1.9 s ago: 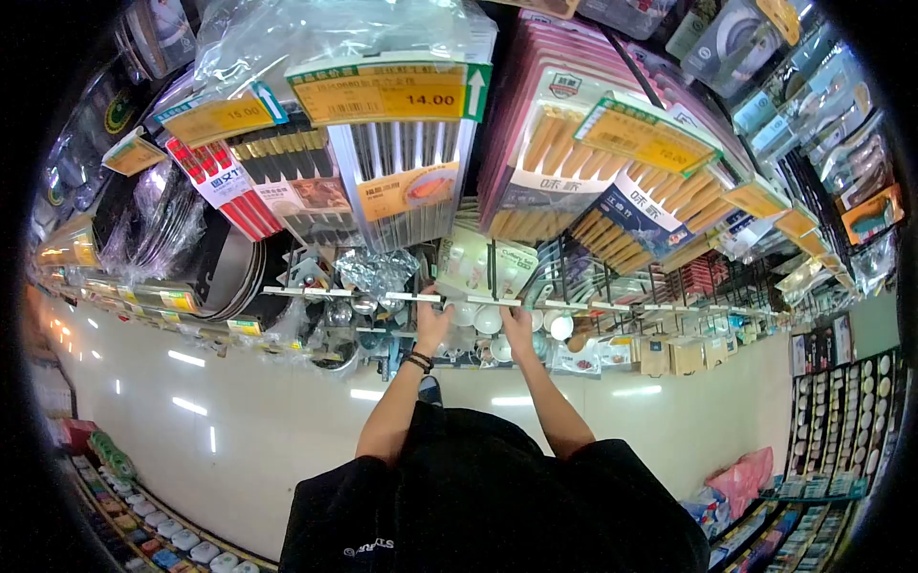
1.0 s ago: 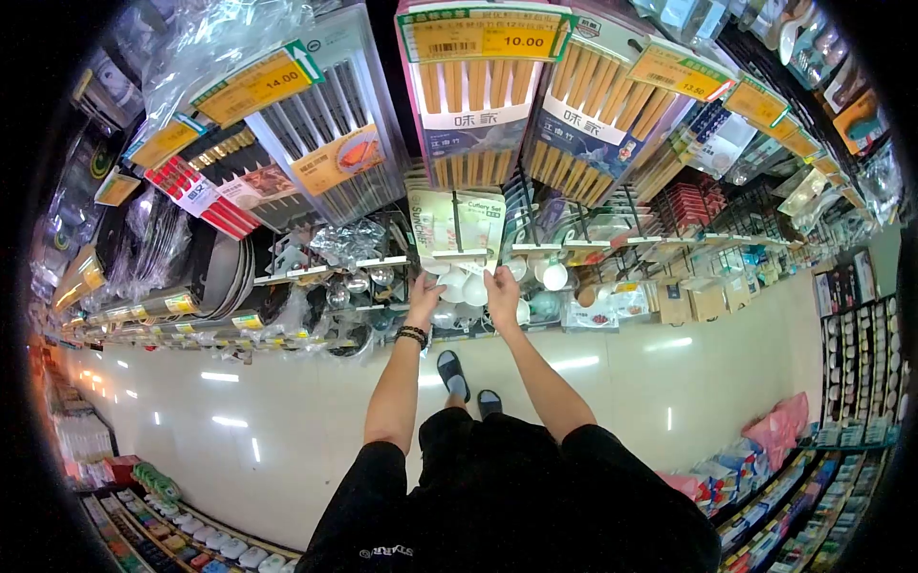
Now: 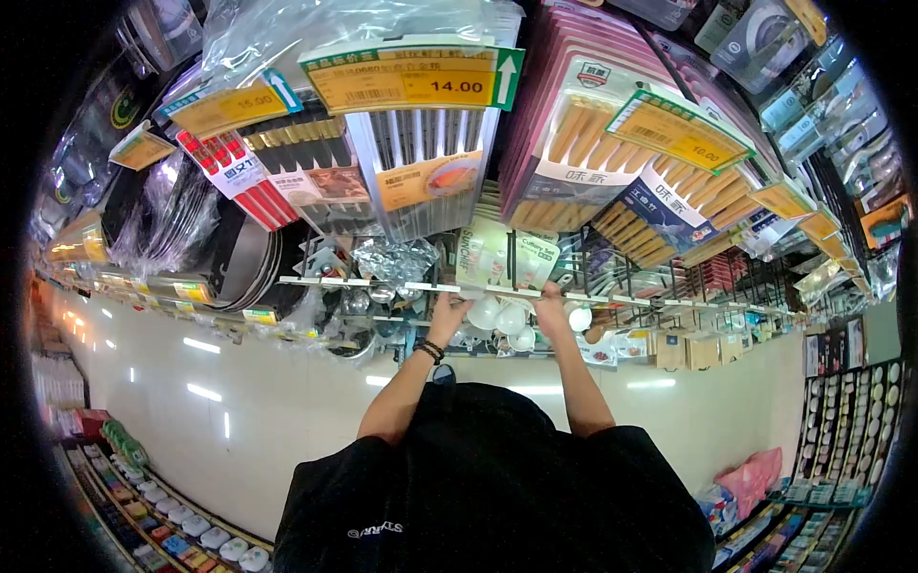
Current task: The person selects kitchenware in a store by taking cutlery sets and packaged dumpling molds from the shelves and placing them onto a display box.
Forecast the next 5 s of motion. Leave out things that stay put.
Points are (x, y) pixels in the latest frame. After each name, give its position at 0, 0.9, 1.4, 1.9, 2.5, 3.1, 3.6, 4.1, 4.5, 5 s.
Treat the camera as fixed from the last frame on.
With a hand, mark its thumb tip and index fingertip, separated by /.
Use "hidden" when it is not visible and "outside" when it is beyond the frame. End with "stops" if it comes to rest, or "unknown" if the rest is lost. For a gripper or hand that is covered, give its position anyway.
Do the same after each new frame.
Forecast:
left hand: (471, 303)/(460, 286) (479, 266)/(463, 258) (472, 272)/(457, 261) (469, 274)/(457, 262) (470, 283)/(456, 274) (459, 299)/(457, 278) (470, 316)/(463, 293) (477, 305)/(464, 283) (475, 302)/(468, 285) (464, 295)/(461, 287)
right hand: (520, 291)/(520, 282) (522, 284)/(536, 268) (523, 276)/(537, 266) (524, 277)/(530, 272) (527, 287)/(532, 284) (527, 293)/(532, 277) (524, 284)/(528, 276) (514, 309)/(520, 298) (509, 320)/(510, 309) (510, 314)/(513, 302)

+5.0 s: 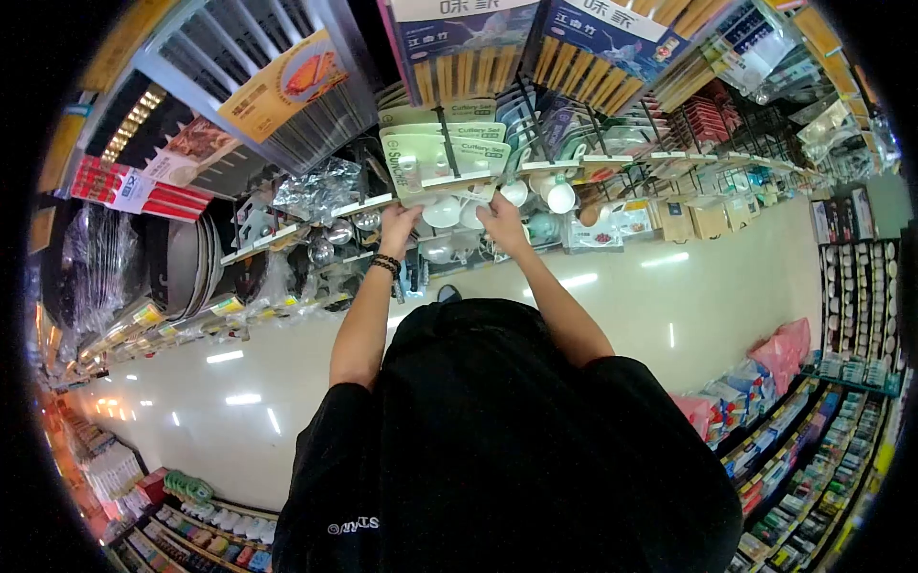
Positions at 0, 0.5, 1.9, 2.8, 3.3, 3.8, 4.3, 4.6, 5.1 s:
green carded white spoon set: (446, 175) (440, 176) (441, 196) (446, 214) (439, 197) (451, 193) (447, 207) (445, 224) (443, 250)
left hand: (421, 205)/(418, 198) (434, 213)/(430, 203) (441, 252)/(435, 232) (446, 293)/(435, 270) (407, 242)/(407, 229) (431, 211)/(430, 199) (420, 222)/(420, 212) (415, 245)/(415, 234) (417, 270)/(416, 257)
right hand: (477, 211)/(478, 197) (476, 208)/(487, 189) (472, 237)/(478, 211) (483, 244)/(473, 240) (474, 191)/(467, 180) (478, 181)/(479, 151) (475, 192)/(475, 181) (474, 207)/(473, 199) (479, 229)/(473, 223)

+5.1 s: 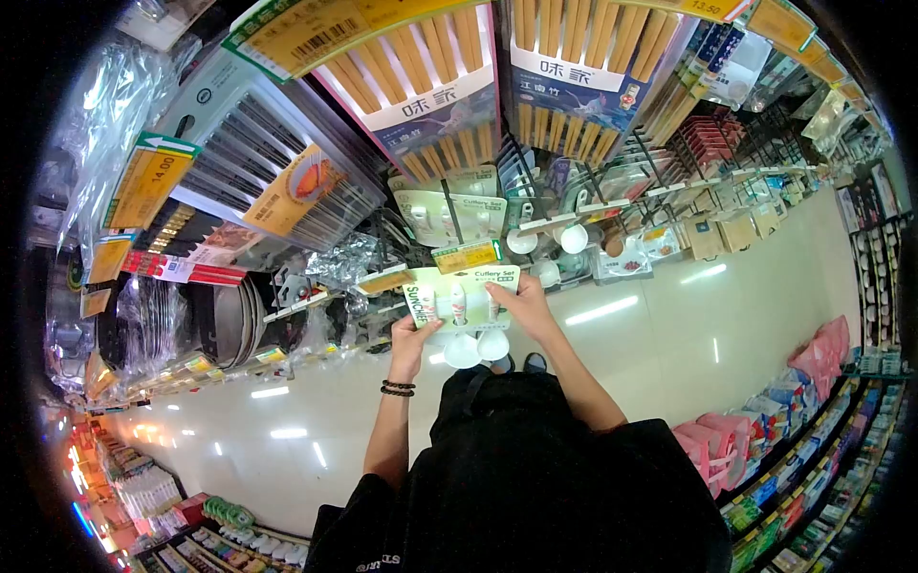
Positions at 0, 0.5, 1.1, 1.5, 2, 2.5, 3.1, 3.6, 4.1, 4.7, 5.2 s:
green carded white spoon set: (460, 305) (460, 296) (455, 265) (453, 264) (457, 304) (421, 338) (433, 346) (430, 348) (428, 351) (424, 342) (431, 338)
left hand: (439, 323)/(438, 311) (440, 316)/(438, 303) (434, 285)/(434, 277) (434, 284)/(434, 276) (438, 323)/(437, 312) (411, 363)/(408, 355) (422, 372)/(419, 362) (420, 374)/(416, 364) (415, 376)/(412, 368) (411, 366)/(408, 356) (416, 360)/(413, 350)
right hand: (489, 286)/(484, 280) (488, 276)/(482, 270) (483, 249)/(478, 246) (483, 250)/(478, 244) (510, 235)/(499, 226) (475, 234)/(498, 206) (484, 240)/(488, 236) (496, 240)/(497, 238) (494, 219)/(490, 212) stops

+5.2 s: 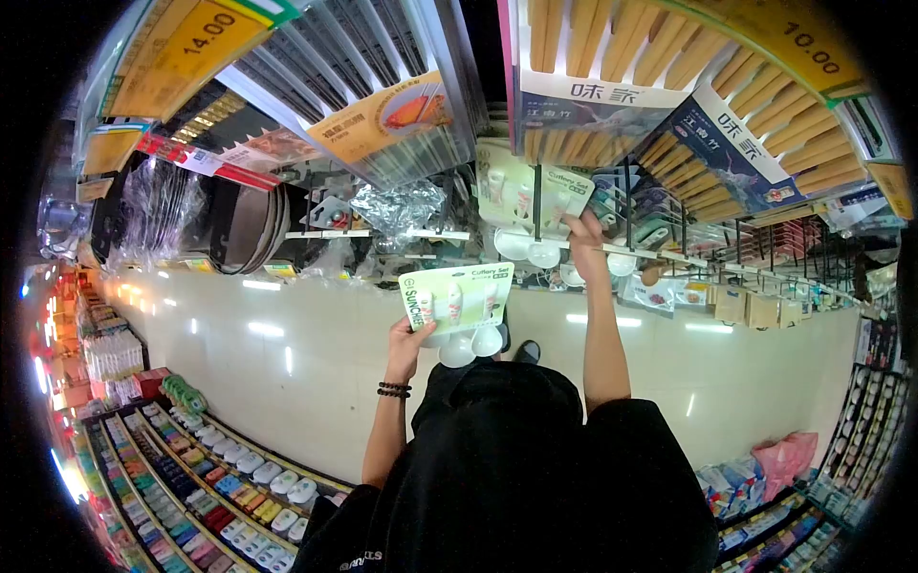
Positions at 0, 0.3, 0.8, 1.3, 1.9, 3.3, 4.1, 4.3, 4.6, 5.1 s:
green carded white spoon set: (456, 308) (457, 310) (451, 307) (451, 298) (433, 309) (412, 389) (422, 388) (438, 377) (458, 377) (499, 373)
green carded white spoon set: (531, 209) (526, 202) (525, 204) (531, 210) (520, 209) (496, 227) (531, 229) (525, 222) (536, 221) (533, 214)
left hand: (434, 325)/(434, 313) (435, 328)/(435, 317) (429, 326)/(429, 316) (428, 316)/(427, 306) (415, 328)/(414, 317) (419, 410)/(415, 404) (424, 406)/(420, 399) (432, 396)/(429, 389) (445, 393)/(441, 383) (479, 393)/(475, 382)
right hand: (564, 220)/(563, 208) (545, 206)/(540, 194) (551, 204)/(543, 191) (554, 210)/(546, 199) (548, 237)/(544, 227) (500, 253)/(491, 227) (545, 257)/(546, 244) (551, 248)/(554, 237) (552, 257)/(552, 243) (552, 359)/(544, 347)

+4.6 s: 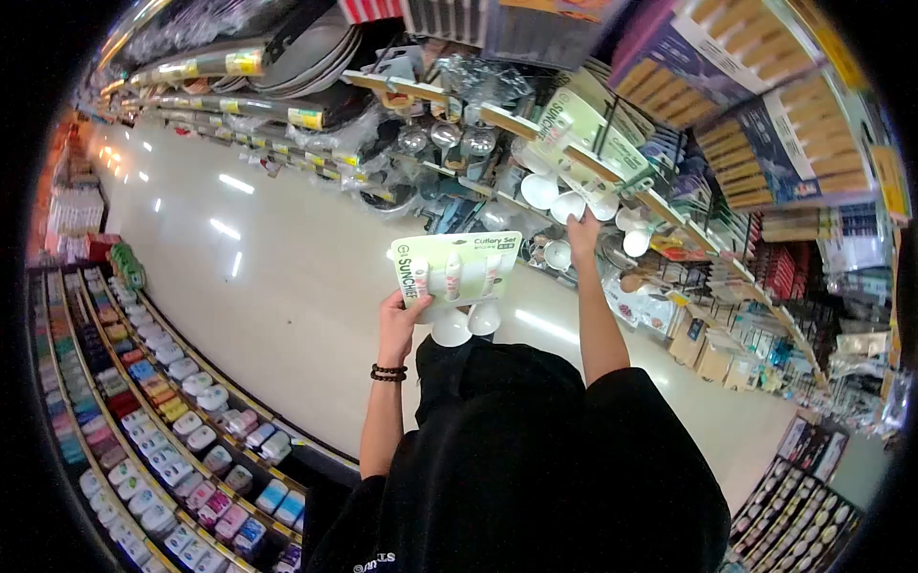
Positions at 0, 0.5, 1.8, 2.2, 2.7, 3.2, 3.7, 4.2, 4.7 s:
green carded white spoon set: (456, 279) (501, 289) (569, 181) (574, 152) (570, 151) (576, 148) (576, 148) hidden hidden
left hand: (428, 299)/(428, 288) (471, 305)/(469, 293) (534, 182)/(535, 173) (549, 140)/(546, 135) (538, 160)/(525, 142) (543, 285)/(548, 280) (559, 302)/(559, 298) (644, 394)/(644, 392) (713, 460)/(713, 456)
right hand: (568, 213)/(572, 201) (546, 301)/(541, 288) (573, 231)/(570, 223) (579, 193)/(578, 191) (579, 201)/(594, 197) (590, 265)/(611, 248) (641, 383)/(654, 371) (634, 461)/(638, 456) (694, 516)/(693, 513)

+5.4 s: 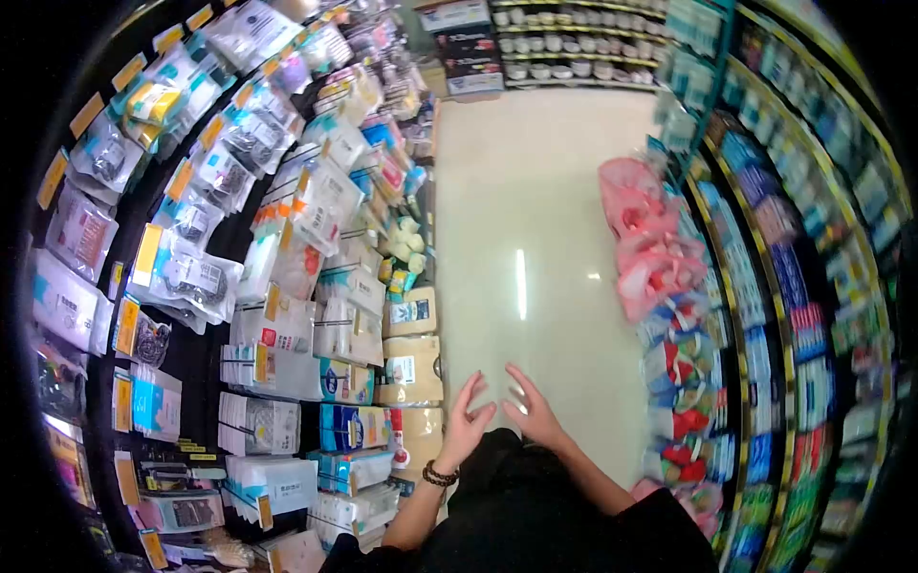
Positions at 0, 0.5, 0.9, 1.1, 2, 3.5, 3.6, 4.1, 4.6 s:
left hand: (494, 409)/(489, 382) (486, 202)/(476, 185) (486, 98)/(484, 85) (490, 73)/(485, 64) (470, 14)/(467, 13) outside outside outside (463, 1)/(472, 1)
right hand: (506, 399)/(507, 371) (491, 201)/(486, 186) (486, 94)/(485, 86) (492, 71)/(490, 64) (471, 13)/(467, 11) outside outside outside (462, 4)/(466, 4)

